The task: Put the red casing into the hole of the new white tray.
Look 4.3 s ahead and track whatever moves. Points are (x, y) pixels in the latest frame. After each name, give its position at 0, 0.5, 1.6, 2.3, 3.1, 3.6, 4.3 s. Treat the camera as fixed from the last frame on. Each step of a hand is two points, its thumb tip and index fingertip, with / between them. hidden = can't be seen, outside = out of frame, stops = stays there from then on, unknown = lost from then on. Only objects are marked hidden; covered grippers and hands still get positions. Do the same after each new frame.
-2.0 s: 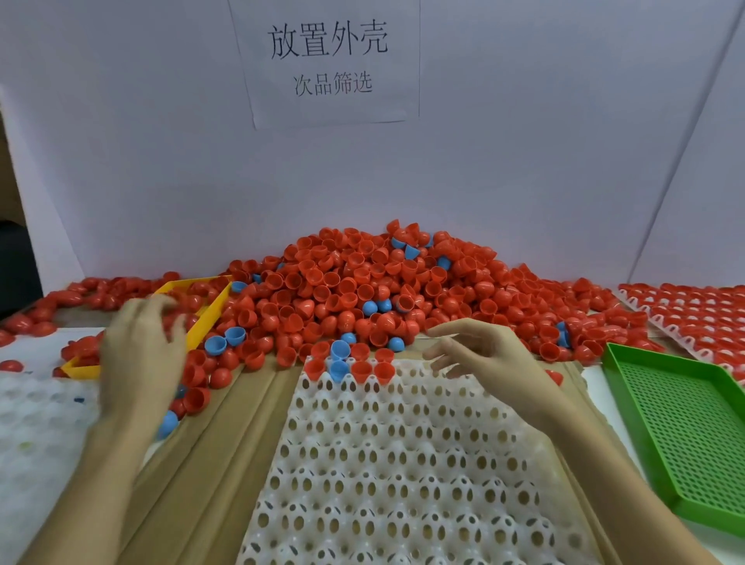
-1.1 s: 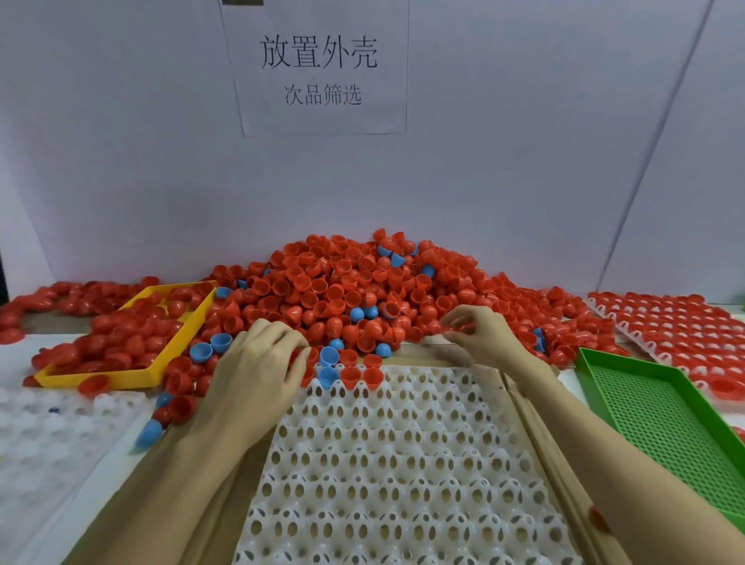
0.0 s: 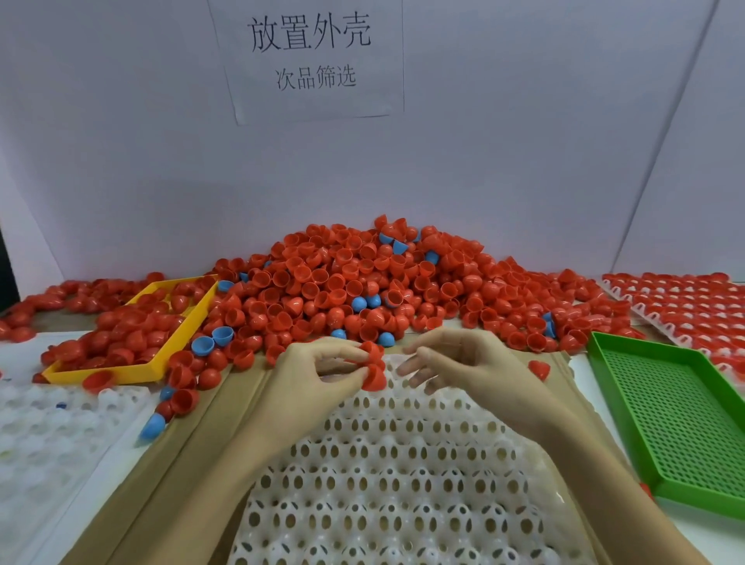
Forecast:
red hinged casing: (374, 367) (401, 364) stops
red hinged casing: hidden (436, 332) (433, 333) (378, 365) (224, 291) hidden hidden
red half-shell casing: (539, 369) (539, 369) (539, 369) (539, 369) (539, 369) (529, 367) (373, 386)
left hand: (370, 370)/(373, 353) (398, 354)/(403, 346) (324, 364)/(323, 372) (392, 398)/(381, 340) (231, 301)/(224, 279) (234, 341)/(224, 330) (385, 402)/(387, 361)
right hand: (421, 349)/(406, 351) (506, 328)/(487, 328) (455, 323)/(437, 315) (393, 373)/(382, 362) (523, 314)/(503, 312) (529, 371)/(510, 363) (365, 395)/(361, 354)

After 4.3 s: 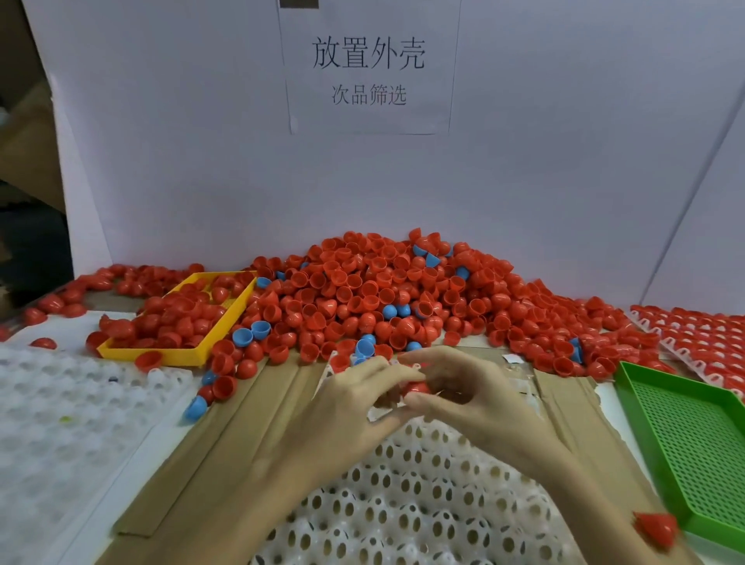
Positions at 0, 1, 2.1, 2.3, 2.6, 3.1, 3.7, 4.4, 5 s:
white perforated tray: (419, 483) (419, 483) (419, 483) (419, 483) (419, 483) (419, 483) (419, 483) (430, 444) (434, 445)
red hinged casing: hidden (450, 336) (437, 370) (445, 382) (455, 396) (460, 365) (456, 348) stops
left hand: (424, 407)/(427, 368) (339, 365)/(340, 367) (435, 403)/(435, 349) (419, 375)/(434, 371) (431, 408)/(438, 390) (447, 358)/(455, 351) (403, 331)/(400, 321) (327, 352)/(331, 367) (335, 350)/(340, 357)
right hand: (406, 397)/(403, 359) (460, 334)/(443, 317) (459, 364)/(435, 349) (456, 358)/(428, 356) (455, 364)/(426, 368) (527, 352)/(525, 359) (530, 360)/(540, 393) (521, 364)/(516, 382) (530, 349)/(504, 321)

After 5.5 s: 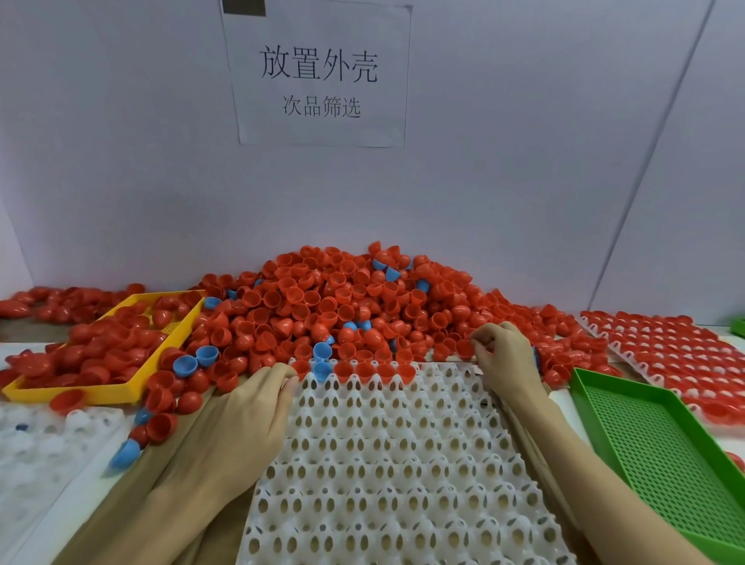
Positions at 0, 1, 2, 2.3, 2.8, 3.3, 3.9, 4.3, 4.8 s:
red hinged casing: (468, 347) (420, 370) (432, 368) stops
red half-shell casing: hidden hidden hidden hidden (495, 373) (446, 354) (199, 331) (115, 367) outside
left hand: (292, 378)/(298, 388) (370, 401)/(382, 391) (414, 357)/(417, 367) (421, 357)/(420, 362) (362, 385)/(368, 384) (358, 398)/(369, 371) (196, 332)/(207, 315) (229, 358)/(239, 348) (289, 365)/(292, 360)
right hand: (478, 342)/(473, 338) (433, 361)/(427, 360) (510, 348)/(496, 338) (516, 358)/(498, 345) (491, 383)/(484, 365) (446, 348)/(443, 339) (422, 355)/(406, 366) (432, 357)/(415, 368) (427, 359)/(412, 366)

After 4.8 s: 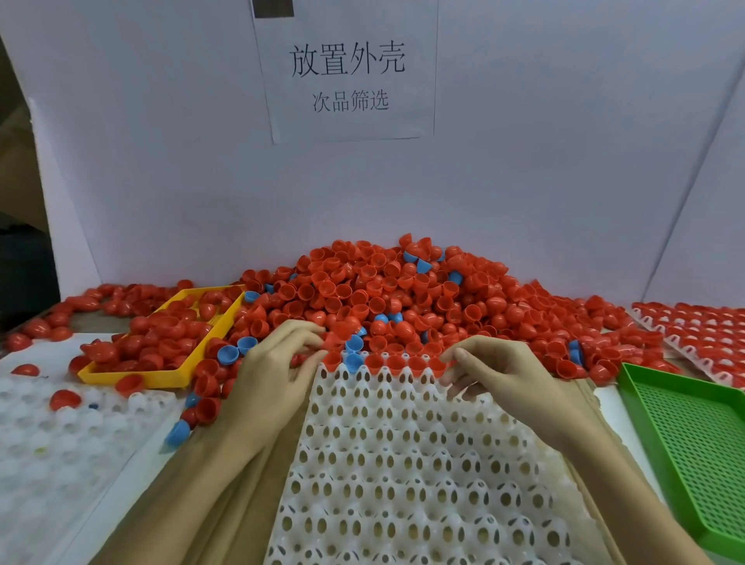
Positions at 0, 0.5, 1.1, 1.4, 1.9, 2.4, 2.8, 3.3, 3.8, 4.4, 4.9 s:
red hinged casing: (336, 335) (407, 384) (414, 397) (415, 395) (412, 387) (439, 372) (483, 359) (484, 366) stops
blue half-shell casing: hidden hidden hidden hidden hidden hidden hidden hidden hidden (426, 349) (385, 378)
red hinged casing: hidden hidden hidden hidden hidden hidden hidden hidden hidden (431, 327) (432, 358)
left hand: (321, 355)/(324, 350) (365, 403)/(385, 388) (400, 400)/(409, 382) (395, 399)/(404, 378) (397, 384)/(406, 363) (395, 377)/(394, 342) (338, 379)/(332, 352) (343, 379)/(340, 363) (342, 378)/(338, 367) (381, 377)/(379, 339) (402, 393)/(396, 368)
right hand: (457, 351)/(442, 358) (421, 385)/(406, 370) (413, 403)/(405, 377) (416, 400)/(406, 373) (418, 388)/(409, 368) (440, 372)/(429, 362) (485, 356)/(477, 346) (479, 355)/(473, 351) (426, 338)/(424, 314) (425, 347)/(425, 319) (433, 375)/(422, 357)

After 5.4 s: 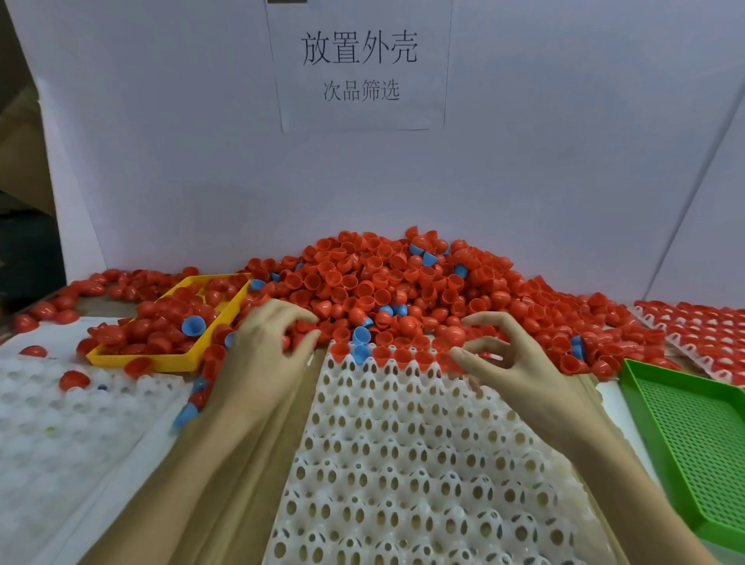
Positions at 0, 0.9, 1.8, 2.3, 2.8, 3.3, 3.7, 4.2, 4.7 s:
red hinged casing: (452, 341) (416, 378) (508, 359) (509, 361) (510, 364) hidden hidden hidden hidden
red hinged casing: hidden hidden hidden hidden hidden (418, 349) (418, 376) (424, 352) (403, 379)
red half-shell casing: hidden hidden hidden hidden hidden (408, 328) (402, 359) (263, 293) hidden
left hand: (317, 334)/(316, 323) (420, 376)/(420, 341) (341, 364)/(335, 340) (314, 351)/(323, 337) (286, 352)/(286, 339) (419, 368)/(415, 351) (413, 376)/(424, 367) (269, 303)/(269, 278) (385, 351)/(387, 346)
right hand: (455, 351)/(459, 323) (428, 382)/(422, 372) (502, 358)/(498, 346) (496, 332)/(467, 318) (471, 334)/(469, 328) (424, 367)/(418, 364) (432, 381)/(429, 386) (444, 368)/(441, 373) (417, 393)/(417, 390)

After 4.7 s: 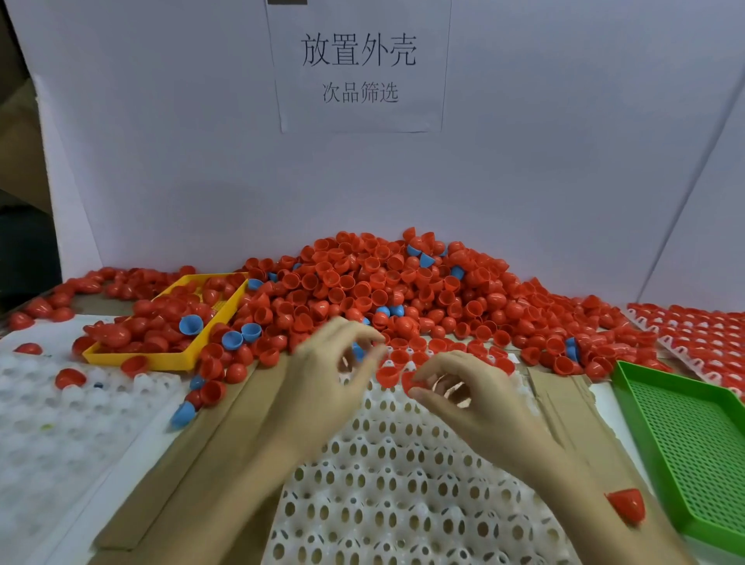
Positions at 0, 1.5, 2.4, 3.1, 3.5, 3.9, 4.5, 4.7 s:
red hinged casing: (399, 379) (335, 379) (335, 379) (335, 379) (335, 379) (335, 379) hidden hidden
red hinged casing: hidden hidden (398, 343) (417, 369) (406, 373) (430, 351) (415, 374) (409, 370)
red half-shell casing: hidden hidden (407, 330) (408, 328) (304, 307) (218, 289) hidden hidden
left hand: (382, 351)/(384, 346) (271, 358)/(273, 329) (373, 353)/(377, 351) (404, 361)/(403, 324) (388, 354)/(382, 350) (221, 297)/(214, 292) (424, 388)/(418, 368) (402, 382)/(397, 380)
right hand: (413, 393)/(413, 390) (447, 363)/(429, 356) (423, 374)/(421, 319) (414, 383)/(408, 349) (408, 386)/(401, 328) (433, 366)/(441, 355) (416, 386)/(418, 359) (412, 385)/(418, 373)

